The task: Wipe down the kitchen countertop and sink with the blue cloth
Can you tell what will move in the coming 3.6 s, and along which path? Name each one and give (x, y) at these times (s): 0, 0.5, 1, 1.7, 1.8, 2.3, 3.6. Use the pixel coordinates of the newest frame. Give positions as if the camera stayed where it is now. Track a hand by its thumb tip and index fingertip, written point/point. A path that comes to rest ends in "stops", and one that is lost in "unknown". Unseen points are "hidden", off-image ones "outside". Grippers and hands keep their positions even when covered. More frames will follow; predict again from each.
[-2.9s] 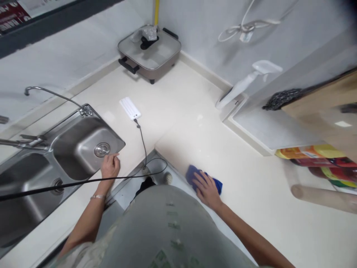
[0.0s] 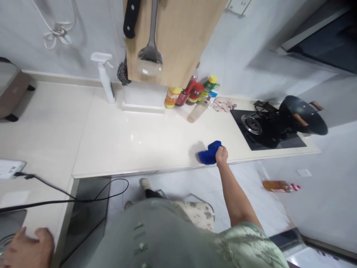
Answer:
blue cloth: (210, 153) (197, 146) (135, 136) (145, 140) (140, 134) (100, 119) (46, 143)
right hand: (221, 145)/(218, 143) (190, 143)/(197, 138) (127, 140)/(129, 130) (140, 147)/(138, 138) (133, 141)/(132, 131) (93, 126)/(91, 117) (47, 154)/(29, 151)

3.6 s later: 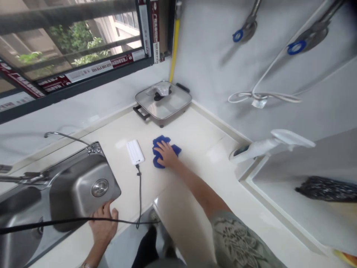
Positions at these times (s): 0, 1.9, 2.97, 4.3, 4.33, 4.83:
blue cloth: (165, 151) (200, 124) (172, 136) (298, 256) (295, 249) (266, 219)
right hand: (159, 159)/(155, 149) (195, 125)/(199, 117) (166, 139)/(163, 133) (282, 252)/(292, 238) (279, 245)/(290, 233) (253, 208)/(266, 204)

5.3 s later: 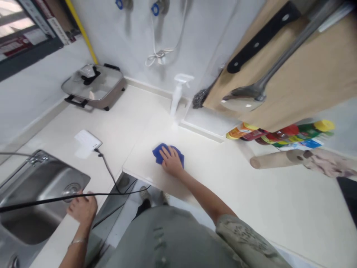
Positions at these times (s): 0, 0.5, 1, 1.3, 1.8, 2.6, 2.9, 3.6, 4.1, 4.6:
blue cloth: (168, 156) (184, 184) (136, 167) (129, 161) (92, 197) (82, 164) (82, 159) (52, 144) (59, 153) (88, 176)
white power bank: (88, 140) (88, 140) (88, 140) (88, 140) (88, 140) (88, 140) (92, 144) (98, 144) stops
left hand: (89, 193)/(82, 191) (81, 230)/(74, 222) (81, 231)/(75, 221) (82, 232)/(77, 222) (70, 252)/(73, 239) outside outside outside outside outside
right hand: (163, 161)/(160, 151) (182, 191)/(171, 183) (133, 173)/(127, 167) (122, 152)/(124, 155) (97, 204)/(94, 195) (81, 169)/(82, 161) (81, 163)/(81, 156) (47, 148)/(46, 142) (56, 157)/(52, 151) (87, 181)/(86, 172)

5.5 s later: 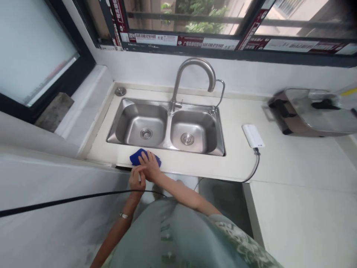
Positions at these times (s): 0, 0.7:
blue cloth: (144, 158) (176, 162)
left hand: (141, 171)/(145, 167) (187, 167)/(182, 156)
right hand: (141, 167)/(140, 157) (203, 162)/(200, 152)

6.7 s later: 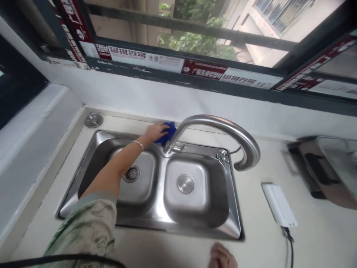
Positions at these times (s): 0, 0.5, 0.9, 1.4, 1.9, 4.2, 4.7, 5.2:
blue cloth: (166, 133) (159, 134) (153, 134) (145, 135) (183, 204) hidden (233, 196) (249, 232)

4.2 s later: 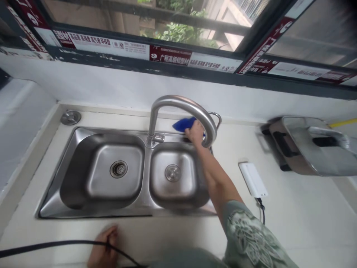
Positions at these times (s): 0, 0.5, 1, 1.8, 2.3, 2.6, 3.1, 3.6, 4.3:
blue cloth: hidden (210, 176) (228, 207) (154, 241) (216, 247) (169, 236) (77, 238) (71, 245) (215, 255)
left hand: (112, 234)/(116, 228) (112, 230)/(116, 224) (110, 230)/(114, 220) (115, 229)/(120, 221) (109, 241)/(116, 231) outside outside outside (137, 253)/(142, 244)

